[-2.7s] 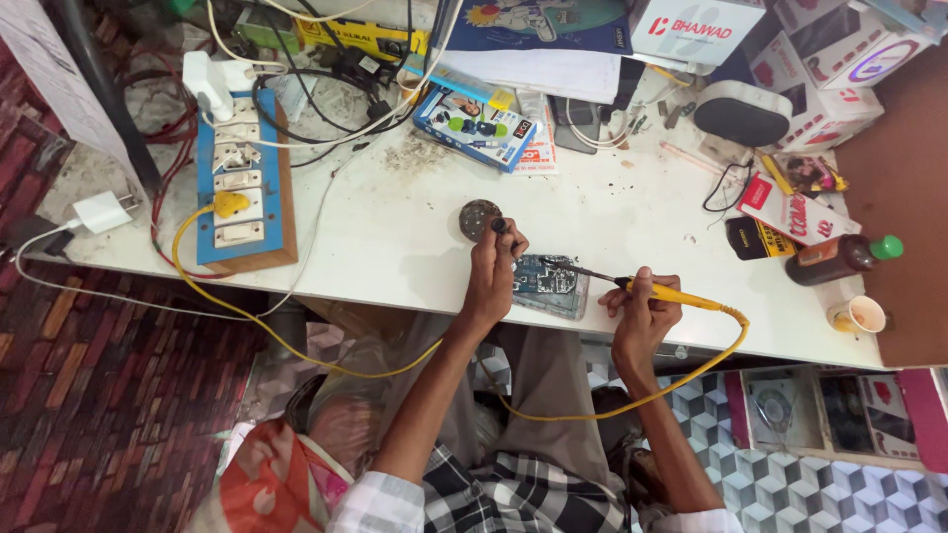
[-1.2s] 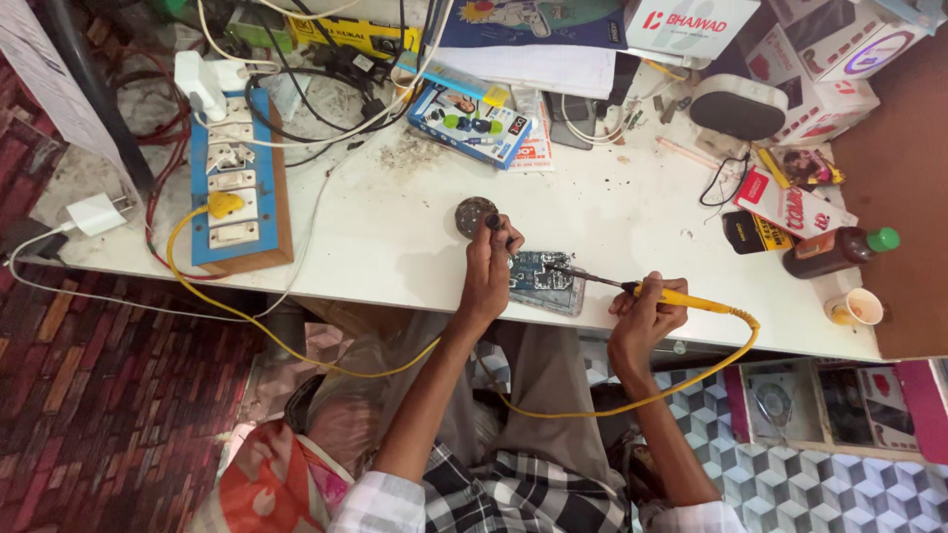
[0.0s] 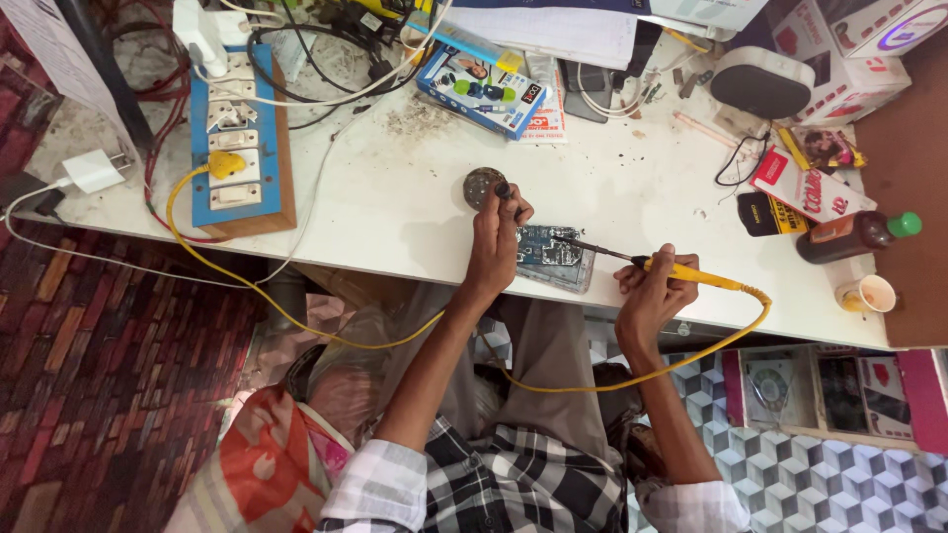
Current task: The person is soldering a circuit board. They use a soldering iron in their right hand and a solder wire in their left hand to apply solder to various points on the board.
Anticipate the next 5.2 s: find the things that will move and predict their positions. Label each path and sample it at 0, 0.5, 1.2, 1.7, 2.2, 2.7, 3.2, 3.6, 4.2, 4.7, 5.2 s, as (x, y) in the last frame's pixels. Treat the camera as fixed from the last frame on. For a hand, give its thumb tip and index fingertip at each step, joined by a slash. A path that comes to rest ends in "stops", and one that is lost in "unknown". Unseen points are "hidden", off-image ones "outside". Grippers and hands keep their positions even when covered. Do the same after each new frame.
yellow soldering iron: (655, 265) (659, 265) (661, 269) (654, 279) (660, 277) (656, 278) (647, 281) (650, 279) (672, 275) (649, 261) (640, 270)
small black-capped screwdriver: (504, 192) (501, 195) (504, 200) (491, 208) (498, 216) (482, 231) (480, 231) (487, 232) (478, 241) (484, 220) (483, 222)
left hand: (511, 195)/(519, 204) (508, 194)/(516, 207) (512, 200)/(517, 215) (498, 208)/(510, 222) (506, 211)/(515, 225) (500, 228)/(510, 237) (496, 229)/(509, 239) (500, 228)/(510, 241) (493, 229)/(503, 239) (500, 216)/(509, 233) (497, 217)/(508, 234)
right hand: (669, 247)/(660, 267) (674, 248)/(663, 269) (675, 251)/(667, 272) (663, 261)/(656, 282) (670, 258)/(660, 274) (659, 257)/(647, 276) (653, 261)/(642, 277) (652, 261)/(641, 278) (691, 254)/(671, 267) (655, 242)/(642, 261) (645, 248)/(637, 267)

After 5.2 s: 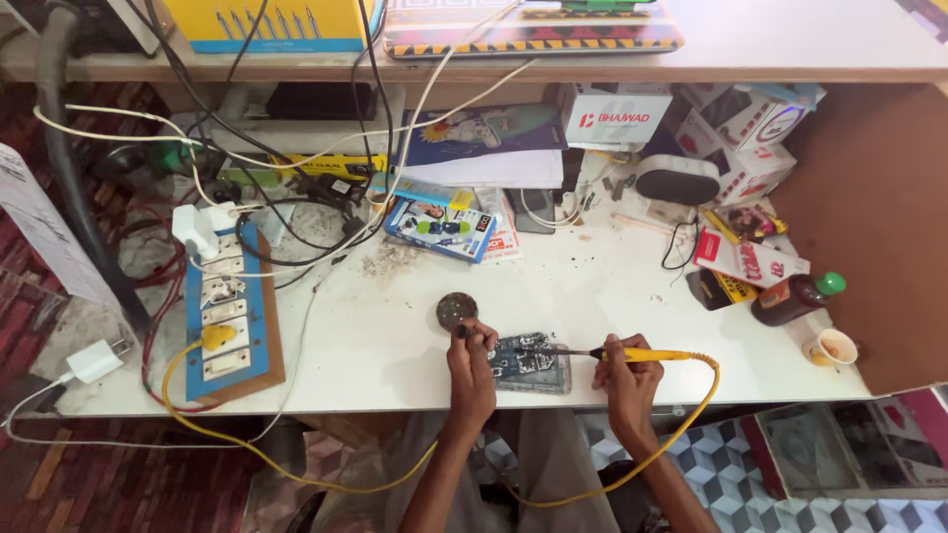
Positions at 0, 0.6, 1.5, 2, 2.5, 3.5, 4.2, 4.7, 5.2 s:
yellow soldering iron: (613, 354) (613, 349) (618, 356) (613, 354) (611, 354) (617, 360) (627, 367) (633, 369) (639, 362)
small black-capped screwdriver: (462, 333) (462, 332) (461, 327) (458, 328) (463, 333) (463, 333) (451, 331) (488, 286) (494, 308)
left hand: (473, 327)/(487, 340) (474, 326)/(487, 339) (471, 321)/(486, 337) (471, 328)/(482, 338) (476, 331)/(486, 340) (473, 330)/(490, 329) (464, 333)/(476, 329) (504, 294)/(506, 293) (500, 329)/(489, 324)
right hand: (612, 334)/(611, 352) (613, 334)/(607, 350) (617, 336)/(613, 355) (614, 337)/(611, 355) (608, 338)/(603, 353) (619, 345)/(616, 361) (627, 351)/(628, 372) (631, 352)/(630, 370) (636, 344)/(637, 363)

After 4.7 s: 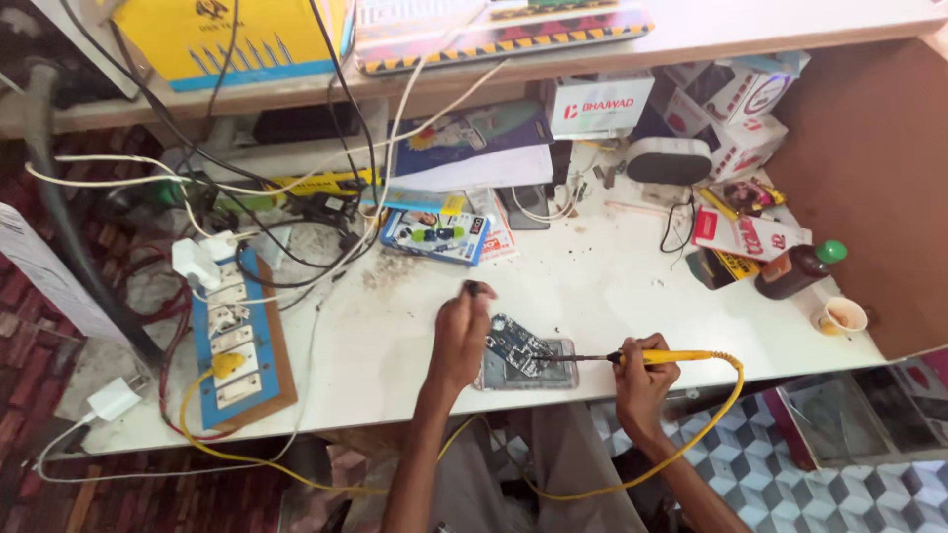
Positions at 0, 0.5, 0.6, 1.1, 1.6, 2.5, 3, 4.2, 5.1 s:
yellow soldering iron: (631, 357) (635, 349) (633, 345) (634, 340) (632, 349) (628, 337) (623, 338) (614, 340) (622, 339)
small black-capped screwdriver: (472, 292) (486, 311) (482, 320) (456, 327) (459, 337) stops
left hand: (488, 298)/(492, 296) (494, 331)/(483, 328) (491, 340)/(481, 337) (475, 329)/(471, 311) (474, 333)/(470, 311) (480, 339)/(485, 318) (473, 339)/(480, 328) (470, 342)/(481, 339) (472, 341)/(484, 337)
right hand: (627, 339)/(628, 357) (631, 331)/(634, 350) (633, 329)/(635, 348) (632, 319)/(635, 342) (630, 328)/(633, 348) (626, 318)/(624, 337) (623, 321)/(622, 340) (608, 327)/(609, 339) (619, 324)/(618, 339)

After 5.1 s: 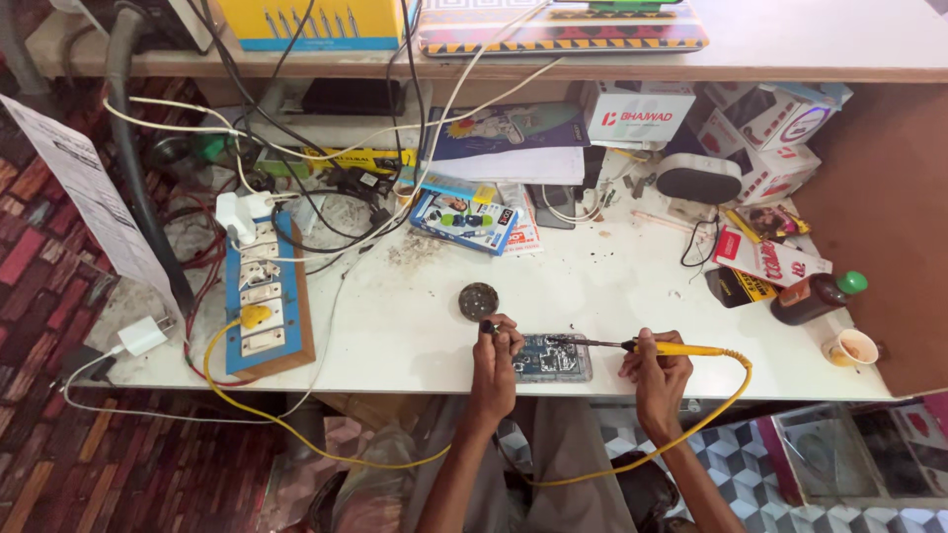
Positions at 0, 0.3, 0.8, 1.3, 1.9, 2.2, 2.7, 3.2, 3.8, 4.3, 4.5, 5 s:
right hand: (645, 332)/(642, 347) (646, 332)/(642, 348) (643, 329)/(642, 341) (640, 327)/(639, 338) (640, 331)/(638, 340) (637, 331)/(639, 342) (635, 330)/(639, 341) (654, 328)/(654, 327) (648, 330)/(648, 343) (647, 330)/(649, 346) (648, 330)/(650, 347) (641, 330)/(642, 343)

